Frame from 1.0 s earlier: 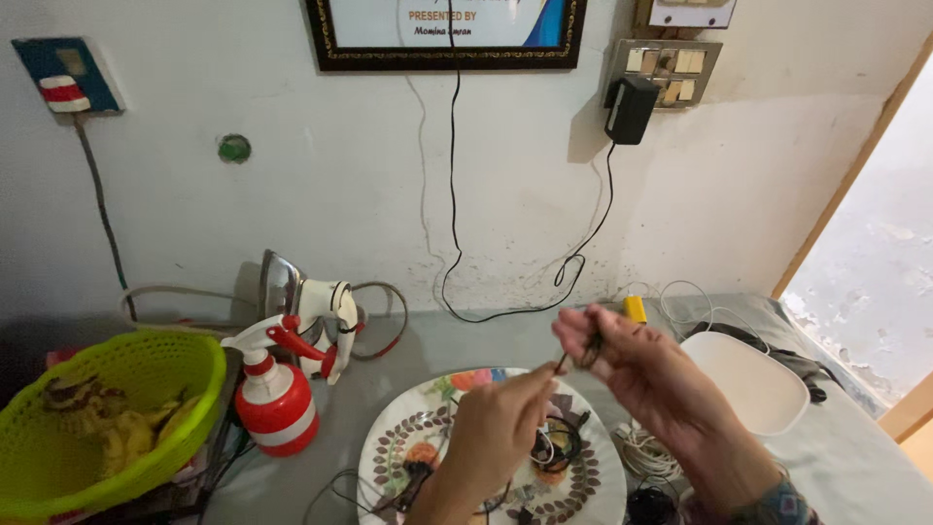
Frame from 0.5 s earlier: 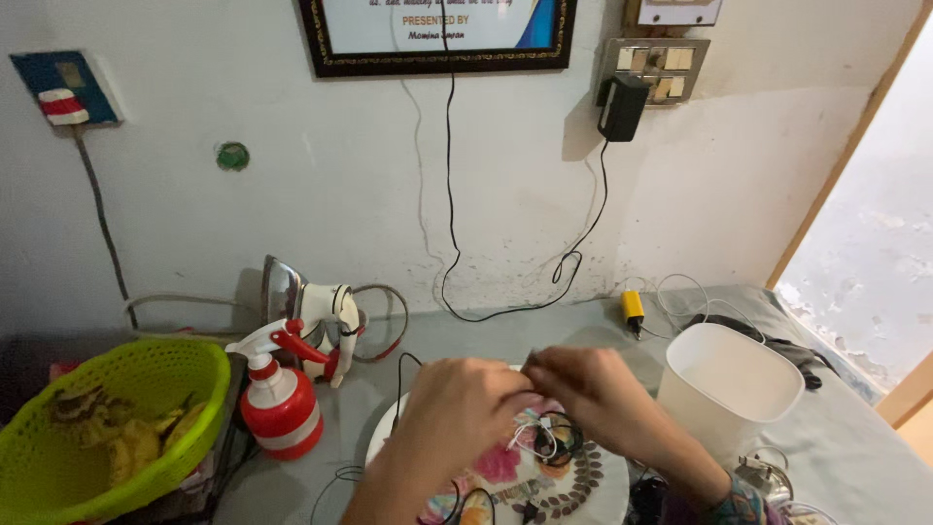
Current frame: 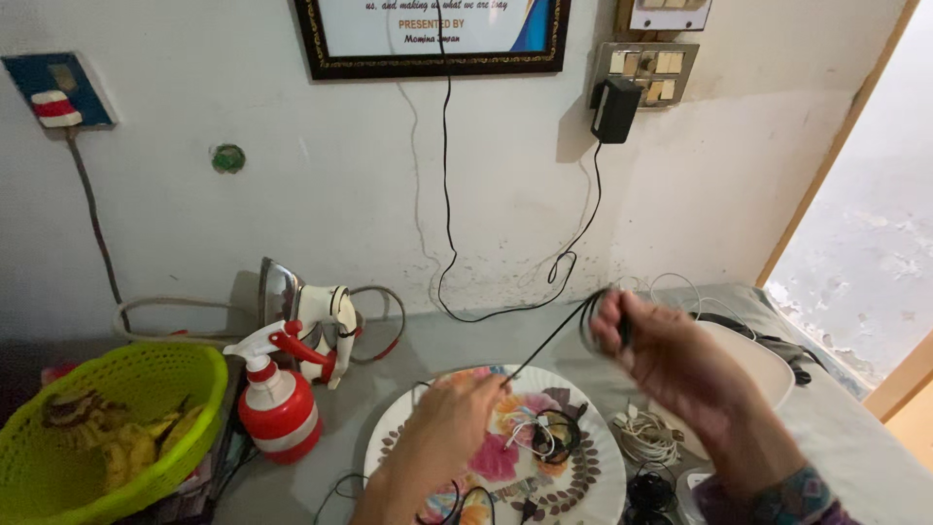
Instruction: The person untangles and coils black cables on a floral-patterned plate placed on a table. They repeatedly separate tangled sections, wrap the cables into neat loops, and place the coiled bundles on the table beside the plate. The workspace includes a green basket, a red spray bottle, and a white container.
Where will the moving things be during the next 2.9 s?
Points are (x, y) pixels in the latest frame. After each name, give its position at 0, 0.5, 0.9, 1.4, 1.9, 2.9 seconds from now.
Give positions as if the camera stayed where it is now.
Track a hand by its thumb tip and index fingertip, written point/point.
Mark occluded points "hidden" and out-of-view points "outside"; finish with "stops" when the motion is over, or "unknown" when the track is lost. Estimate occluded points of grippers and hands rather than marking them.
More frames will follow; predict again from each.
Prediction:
thin black cable: (601, 318) (610, 321) (531, 384) (565, 379) (543, 370) (573, 344)
left hand: (505, 390)/(506, 377) (509, 450)/(532, 417) (483, 387)/(495, 371) (479, 386)/(482, 379) (524, 426)/(523, 416) (545, 424)/(548, 403)
right hand: (620, 295)/(609, 309) (606, 305)/(592, 304) (540, 392)/(527, 400) (620, 338)/(553, 358) (585, 362)/(533, 350) (661, 312)/(558, 319)

